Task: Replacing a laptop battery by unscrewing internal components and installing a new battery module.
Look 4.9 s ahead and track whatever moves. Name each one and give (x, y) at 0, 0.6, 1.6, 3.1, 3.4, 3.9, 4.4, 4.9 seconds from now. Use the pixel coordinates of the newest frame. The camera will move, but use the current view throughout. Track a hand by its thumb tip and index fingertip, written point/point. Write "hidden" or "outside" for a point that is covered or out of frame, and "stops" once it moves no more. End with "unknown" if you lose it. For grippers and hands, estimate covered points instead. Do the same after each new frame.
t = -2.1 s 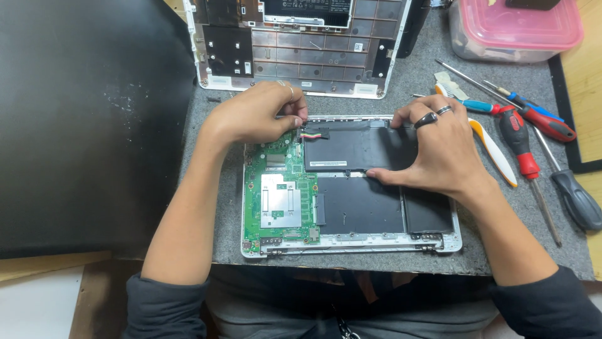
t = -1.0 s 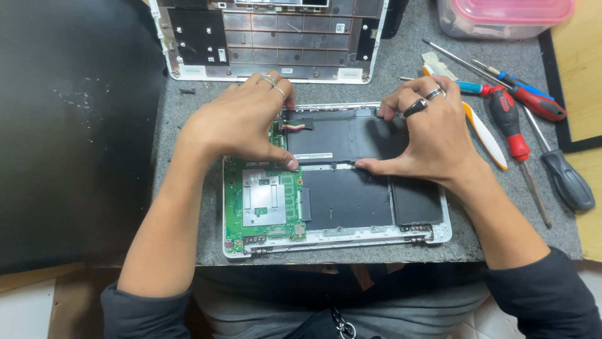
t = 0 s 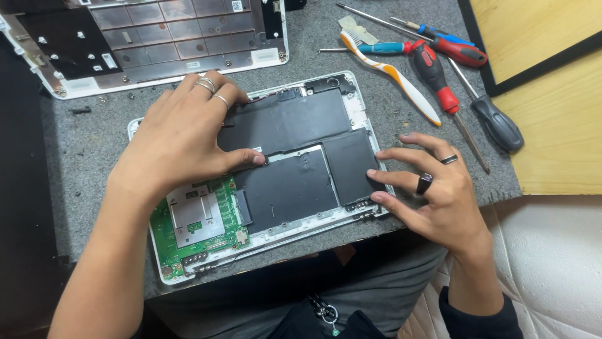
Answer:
black L-shaped laptop battery: (306, 122) (285, 129) (292, 123) stops
left hand: (264, 164)/(239, 103) (200, 108)/(206, 112) (233, 106)/(255, 96) (263, 94)/(269, 91) (263, 96)/(270, 91) (260, 95)/(267, 89) (261, 93)/(271, 92) (257, 87)/(268, 91)
right hand: (374, 193)/(372, 177) (303, 104)/(301, 92) (300, 89)/(296, 86) (297, 92)/(294, 90) (297, 91)/(296, 92) (296, 90)/(291, 89) (297, 98)/(297, 98) (295, 97)/(289, 94)

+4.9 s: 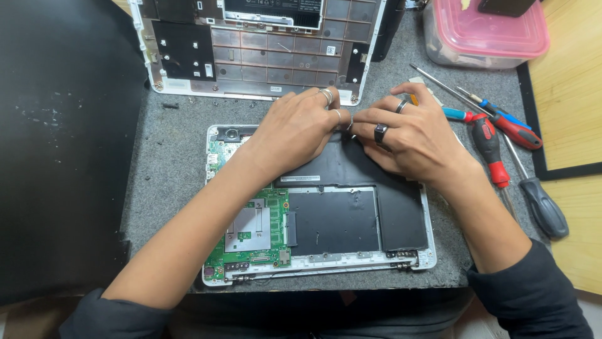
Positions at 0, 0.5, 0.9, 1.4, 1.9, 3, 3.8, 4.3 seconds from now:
left hand: (331, 121)/(339, 126) (323, 117)/(337, 133) (319, 125)/(333, 132) (325, 123)/(340, 129) (322, 120)/(334, 127) (301, 126)/(310, 126) (283, 131)/(301, 130) (296, 131)/(305, 132)
right hand: (362, 137)/(359, 134) (362, 132)/(358, 135) (361, 133)/(358, 135) (362, 134)/(357, 136) (361, 132)/(355, 133) (360, 136)/(331, 129) (354, 138)/(323, 131) (351, 136)/(321, 130)

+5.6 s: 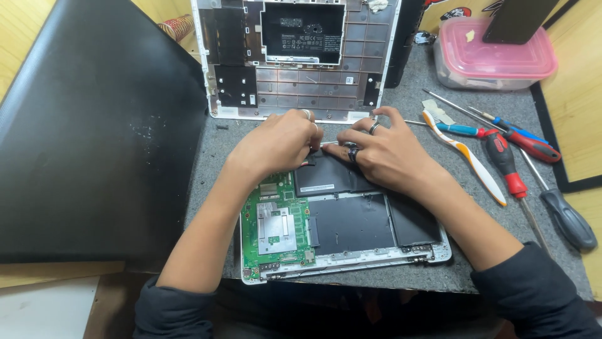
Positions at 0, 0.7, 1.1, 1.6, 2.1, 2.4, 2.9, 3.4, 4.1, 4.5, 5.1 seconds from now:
black L-shaped laptop battery: (352, 176) (333, 176) (332, 178) (331, 184) (329, 182) (330, 180) (332, 182) (329, 182) (330, 182) (355, 168) (355, 168)
left hand: (305, 145)/(312, 151) (287, 150)/(294, 151) (282, 150)/(291, 152) (282, 153)/(290, 157) (281, 157)/(286, 160) (277, 162)/(282, 166) (277, 161)/(279, 162) (268, 158)/(276, 158) (258, 178)/(271, 163) (226, 190)/(246, 167) (286, 286)/(269, 202)
right hand: (351, 149)/(338, 152) (334, 145)/(313, 151) (329, 148)/(318, 154) (313, 159)/(327, 164) (307, 159)/(324, 164) (315, 155)/(323, 160) (315, 155)/(312, 160) (313, 160)/(306, 161) (318, 156)/(292, 159) (353, 125)/(314, 123) (491, 32)/(451, 26)

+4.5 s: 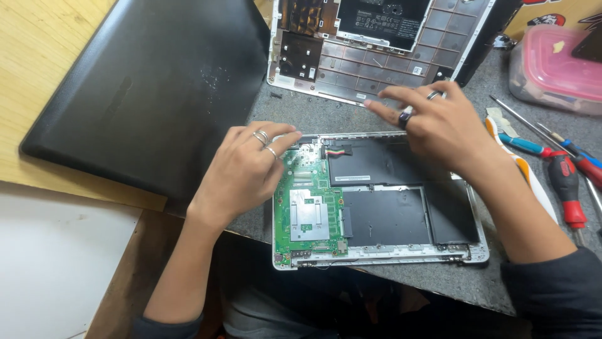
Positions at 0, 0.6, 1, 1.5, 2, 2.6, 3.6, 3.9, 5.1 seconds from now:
long screwdriver with red and gray handle: (574, 161) (574, 161) (574, 161) (574, 161) (574, 161) (578, 135) (576, 126) (574, 127) (589, 129)
left hand: (276, 155)/(300, 137) (312, 262)/(315, 176) (301, 256)/(314, 169) (324, 235)/(321, 166) (288, 91)/(298, 99) (309, 91)/(303, 90) (317, 93)/(313, 92) (321, 96)/(316, 93) (331, 77)/(330, 76)
right hand: (413, 117)/(374, 107) outside/(562, 24) outside/(597, 37) (549, 127)/(547, 115) (546, 125)/(543, 114) (537, 133)/(536, 120) (530, 150)/(533, 131) (534, 147)/(538, 130) (595, 143)/outside

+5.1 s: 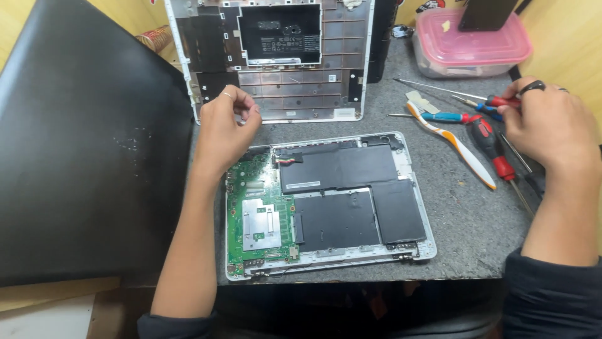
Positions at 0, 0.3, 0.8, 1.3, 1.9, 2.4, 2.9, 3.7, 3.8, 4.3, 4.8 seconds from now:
long screwdriver with red and gray handle: (489, 101) (519, 65) (392, 146) (393, 146) (393, 151) (411, 127) (356, 99) (406, 89) (394, 81) (366, 113) (360, 116)
tiny screw: hidden hidden (263, 99) (264, 98) (262, 98) (279, 90) (302, 144) (323, 192) (325, 192) (331, 194) (328, 196)
left hand: (253, 111)/(252, 111) (254, 96)/(241, 93) (253, 101)/(243, 98) (259, 103)/(248, 100) (265, 104)/(254, 99) (266, 103)/(247, 78) (291, 125)/(294, 124) (324, 158)/(330, 163) (324, 156)/(331, 161) (328, 166)/(336, 173) (324, 169)/(327, 179)
right hand: (505, 106)/(511, 101) (522, 79)/(525, 62) (406, 158)/(399, 136) (407, 156)/(400, 136) (402, 162)/(400, 139) (414, 143)/(435, 115) (368, 107)/(383, 70) (522, 74)/(522, 89) (494, 98)/(496, 110) (490, 131)/(494, 141) (500, 130)/(502, 141)

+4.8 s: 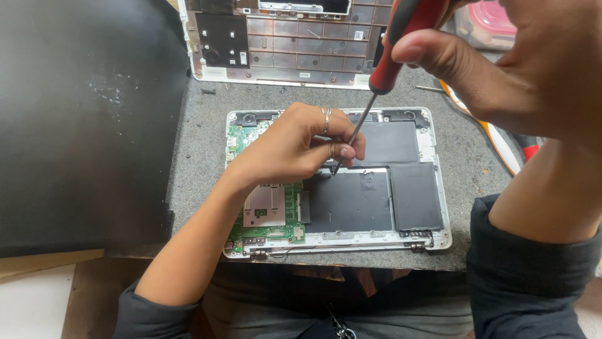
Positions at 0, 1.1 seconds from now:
long screwdriver with red and gray handle: (378, 89) (371, 100)
right hand: (535, 120)/(534, 131) (561, 126)/(560, 139)

